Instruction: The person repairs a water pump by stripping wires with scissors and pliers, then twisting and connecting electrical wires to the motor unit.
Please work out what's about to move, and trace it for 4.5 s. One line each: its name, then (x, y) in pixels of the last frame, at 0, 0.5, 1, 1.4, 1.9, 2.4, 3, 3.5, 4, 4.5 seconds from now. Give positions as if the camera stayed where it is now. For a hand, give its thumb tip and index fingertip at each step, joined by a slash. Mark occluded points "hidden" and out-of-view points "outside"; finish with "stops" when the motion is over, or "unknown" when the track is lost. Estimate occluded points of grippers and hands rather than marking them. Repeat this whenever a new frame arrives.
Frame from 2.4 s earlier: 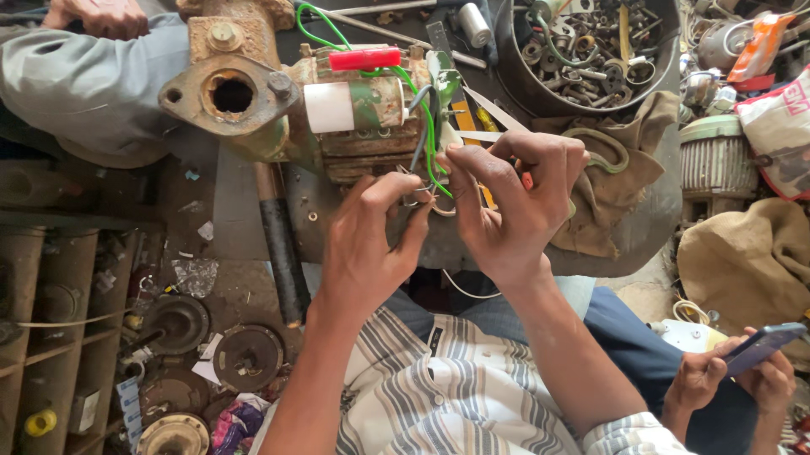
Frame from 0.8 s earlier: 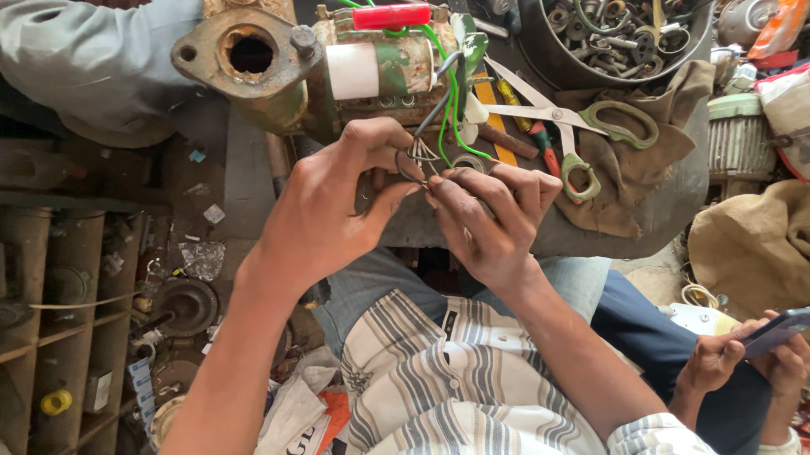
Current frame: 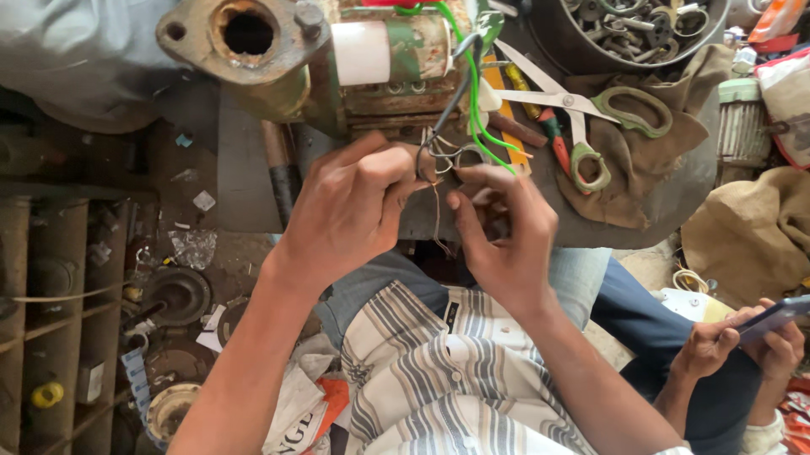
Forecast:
left hand: (416, 173)/(395, 167) (415, 173)/(391, 164) (410, 175)/(385, 167) (413, 174)/(387, 159) (411, 172)/(392, 159) (415, 175)/(395, 157) (413, 175)/(393, 162) (415, 177)/(399, 162) (416, 177)/(397, 164) (423, 188)/(391, 172)
right hand: (454, 194)/(459, 178) (441, 180)/(441, 187) (443, 198)/(460, 185) (430, 187)/(437, 178) (442, 193)/(437, 193) (434, 189)/(443, 179) (440, 207)/(473, 185) (434, 188)/(439, 197) (441, 200)/(454, 183) (449, 189)/(442, 203)

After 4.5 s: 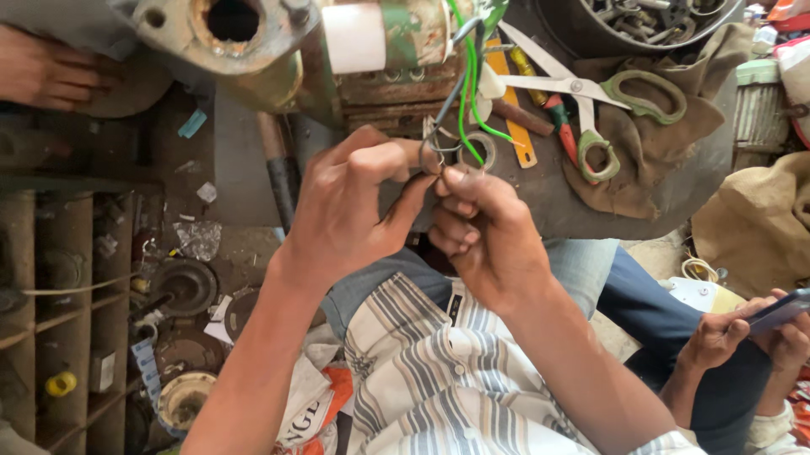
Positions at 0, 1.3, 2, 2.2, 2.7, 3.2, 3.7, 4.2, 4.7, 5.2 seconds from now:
left hand: (432, 177)/(398, 160) (420, 175)/(399, 166) (416, 177)/(392, 162) stops
right hand: (459, 177)/(452, 192) (432, 193)/(444, 173) (437, 195)/(456, 179) (432, 178)/(437, 173) (440, 192)/(445, 176) (428, 187)/(427, 183) (432, 182)/(433, 168) (437, 199)/(443, 176) (444, 193)/(453, 188) (438, 186)/(428, 193)

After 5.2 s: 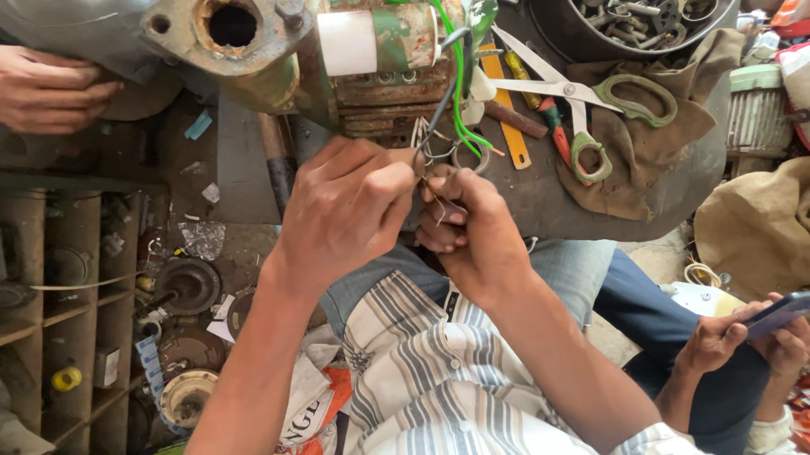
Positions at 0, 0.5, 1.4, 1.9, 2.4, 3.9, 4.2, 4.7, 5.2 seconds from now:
green-handled scissors: (573, 90) (573, 90) (594, 66) (677, 83) (489, 184) (586, 109) (560, 95) (536, 96) (536, 96)
dark grey wire: (439, 110) (439, 106) (449, 77) stops
thin white motor lead wires: (424, 145) (421, 146) (434, 125) (445, 129) (430, 132) (439, 126) (439, 130) stops
left hand: (413, 178)/(399, 176) (410, 179)/(394, 177) (414, 167)/(451, 148) (428, 158)/(445, 144) (424, 163)/(439, 147) (448, 166)/(442, 152) (448, 170)/(448, 159) (453, 170)/(451, 154) (446, 173)/(448, 154)
right hand: (439, 189)/(429, 196) (434, 178)/(431, 182) (606, 130)/(621, 59) (661, 170)/(693, 106) (470, 239)/(511, 184) (586, 160)/(594, 108) (568, 156)/(575, 115) (487, 179)/(491, 161) (470, 172)/(471, 148)

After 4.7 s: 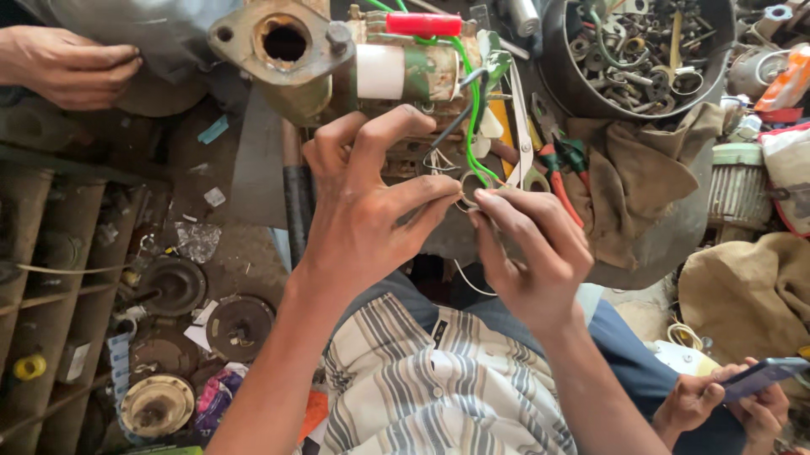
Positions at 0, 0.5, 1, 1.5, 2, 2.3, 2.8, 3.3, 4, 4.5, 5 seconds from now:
green wire: (470, 136) (470, 136) (470, 136) (470, 136) (462, 131) (467, 133) (453, 134) (461, 132) (454, 144) (456, 182) (459, 111)
left hand: (451, 202)/(451, 187) (444, 204)/(448, 187) (435, 194)/(446, 185) (416, 194)/(446, 188) (429, 192)/(448, 187) (423, 188)/(442, 189) (415, 193)/(440, 191) (438, 207)/(446, 188) (455, 183)/(465, 184) (421, 175)/(454, 167) (423, 206)/(435, 186)
right hand: (482, 214)/(486, 197) (466, 206)/(469, 184) (467, 192)/(473, 189) (464, 202)/(463, 195) (463, 186)/(463, 190) (470, 203)/(471, 196) (452, 197)/(463, 186) (473, 213)/(516, 189) (489, 197)/(493, 198) (463, 200)/(475, 188) (452, 213)/(468, 189)

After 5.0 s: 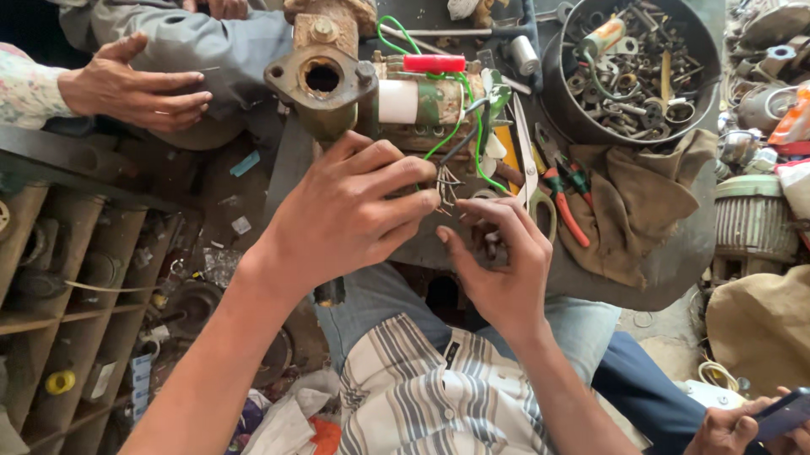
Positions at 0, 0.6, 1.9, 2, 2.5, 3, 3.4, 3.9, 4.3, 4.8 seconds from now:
green wire: (447, 139) (438, 138) (429, 173) (428, 174) (425, 167) (427, 164) (428, 165) (436, 176) (444, 156) (452, 151)
left hand: (419, 221)/(428, 202) (411, 209)/(430, 191) (444, 214)/(437, 196) (444, 214)/(439, 196) (447, 210)/(445, 197) (447, 210)/(445, 197) (448, 208)/(443, 200) (439, 209)/(440, 200) (436, 206)/(446, 206) (441, 212)/(459, 204)
right hand: (446, 228)/(460, 207) (446, 208)/(454, 193) (462, 205)/(459, 207) (463, 203)/(460, 205) (462, 212)/(465, 203) (461, 217)/(471, 202) (463, 209)/(464, 189) (464, 220)/(464, 206) (471, 214)/(469, 220) (474, 226)/(484, 207)

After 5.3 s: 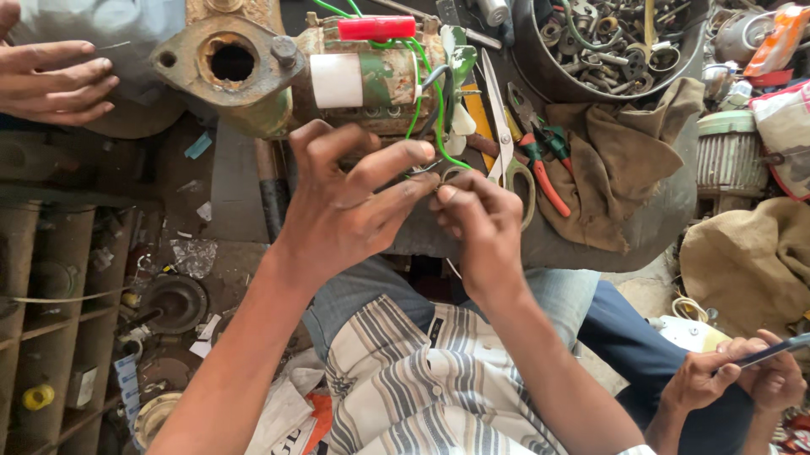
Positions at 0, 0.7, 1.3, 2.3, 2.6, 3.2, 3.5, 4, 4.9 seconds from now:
red and green pliers: (537, 134) (537, 134) (537, 134) (537, 134) (537, 134) (546, 137) (545, 136) (623, 218) (485, 265)
green wire: (414, 121) (410, 113) (409, 116) (410, 110) (412, 109) (402, 102) (400, 108) (407, 103) hidden
thin white motor lead wires: (424, 169) (418, 167) (412, 169) (413, 165) (410, 161) (409, 156) (404, 155) (406, 154) hidden
right hand: (449, 189)/(447, 196) (435, 193)/(442, 171) (447, 202)/(432, 209) (454, 213)/(445, 208) (528, 188)/(563, 135) (531, 173)/(567, 127) (548, 131)/(562, 145) (585, 238)/(610, 207) (490, 287)/(480, 260)

